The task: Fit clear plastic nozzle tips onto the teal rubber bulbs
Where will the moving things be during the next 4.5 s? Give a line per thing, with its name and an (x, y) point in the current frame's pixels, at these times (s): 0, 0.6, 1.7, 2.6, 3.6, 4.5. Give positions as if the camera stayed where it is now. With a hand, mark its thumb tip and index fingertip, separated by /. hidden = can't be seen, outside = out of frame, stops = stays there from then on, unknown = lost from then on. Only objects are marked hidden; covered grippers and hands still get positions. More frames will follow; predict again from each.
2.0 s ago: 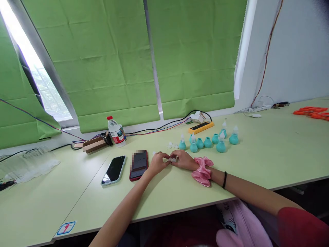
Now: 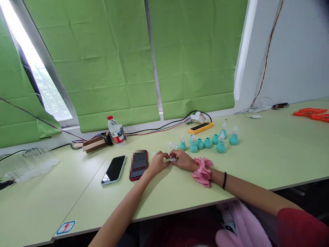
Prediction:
teal rubber bulb: (199, 144) (199, 144) (199, 144) (199, 145) (168, 162) (164, 160)
clear plastic nozzle: (171, 159) (172, 158) (169, 160) (170, 160) (168, 153) (173, 149)
left hand: (170, 162)/(171, 160) (171, 159)/(172, 160) (171, 163)/(169, 159) (171, 162)/(169, 159) (166, 149)/(168, 153) (165, 157)/(164, 153)
right hand: (173, 162)/(170, 157) (174, 161)/(170, 158) (178, 147)/(177, 143) (198, 139)/(198, 135) (169, 160)/(170, 155) (173, 150)/(171, 147)

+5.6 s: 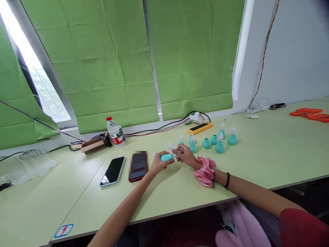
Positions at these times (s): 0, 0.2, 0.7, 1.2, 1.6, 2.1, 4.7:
left hand: (174, 160)/(171, 157) (175, 161)/(172, 158) (176, 163)/(175, 157) (172, 158)/(171, 156) (172, 160)/(171, 158) (175, 162)/(171, 157) (169, 155)/(167, 156)
right hand: (173, 150)/(177, 153) (173, 150)/(179, 152) (173, 152)/(178, 155) (173, 153)/(173, 157) (172, 157)/(174, 158) (172, 153)/(177, 161) unknown

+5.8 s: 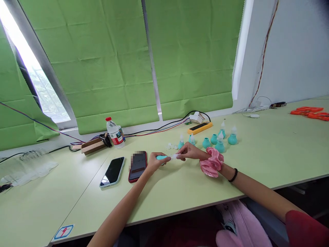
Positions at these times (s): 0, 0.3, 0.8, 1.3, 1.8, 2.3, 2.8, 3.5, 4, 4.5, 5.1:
teal rubber bulb: (161, 158) (162, 158) (164, 158) (165, 159) (167, 159) (182, 154) (186, 153) stops
clear plastic nozzle: (172, 156) (172, 155) (173, 155) (174, 154) (174, 154) (181, 145) (185, 144) stops
small translucent tip cap: (176, 156) (176, 154) (176, 154) (176, 152) (177, 151) (181, 139) (184, 139) stops
left hand: (171, 158)/(169, 161) (171, 157)/(169, 159) (172, 158)/(170, 158) (173, 157)/(170, 155) (173, 159)/(171, 156) (163, 153)/(163, 153) (163, 164)/(161, 162) (167, 163)/(169, 160) stops
right hand: (178, 159)/(177, 160) (178, 155)/(182, 160) (178, 154)/(179, 157) (176, 152)/(175, 155) (175, 151)/(177, 155) (180, 144)/(182, 145) (182, 141)/(183, 137) (175, 162)/(169, 160) (177, 160)/(171, 159) (176, 161)/(177, 164) (176, 162)/(175, 163)

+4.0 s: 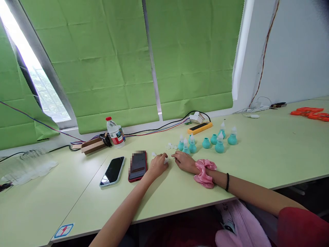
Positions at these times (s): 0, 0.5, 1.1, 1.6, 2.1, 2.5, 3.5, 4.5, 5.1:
left hand: (166, 163)/(167, 158) (166, 163)/(166, 158) (165, 164)/(167, 158) (167, 164)/(170, 161) (168, 164)/(170, 161) stops
right hand: (177, 159)/(171, 159) (176, 161)/(177, 164) (176, 162)/(174, 163) (172, 162)/(169, 161) (172, 162)/(169, 161) (172, 162)/(170, 161) (172, 164)/(171, 164) stops

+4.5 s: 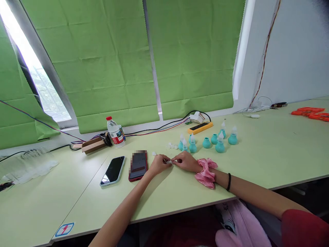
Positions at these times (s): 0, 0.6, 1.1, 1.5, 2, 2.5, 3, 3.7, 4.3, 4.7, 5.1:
teal rubber bulb: (207, 143) (207, 143) (207, 143) (207, 143) (207, 143) (207, 143) (207, 143) (206, 148) (205, 150) (192, 165) (168, 167)
clear plastic nozzle: (170, 162) (170, 161) (172, 160) (172, 160) (172, 161) (172, 161) (173, 161) (172, 160) (168, 155) (167, 151) (168, 152)
left hand: (171, 164)/(172, 162) (171, 164)/(172, 162) (170, 164)/(171, 162) (172, 163)/(173, 160) (174, 163)/(174, 160) (174, 165)/(176, 161) (172, 164)/(176, 161) (171, 164)/(173, 160) (170, 157)/(171, 156) (169, 154)/(169, 153) (171, 153)/(171, 153)
right hand: (173, 162)/(170, 162) (174, 162)/(171, 164) (175, 159)/(171, 159) (171, 164)/(172, 163) (171, 163)/(173, 165) (172, 163)/(175, 166) (173, 162)/(177, 166) (203, 139)/(198, 132) (203, 147)/(201, 144) (195, 161)/(189, 157) (170, 163)/(169, 160)

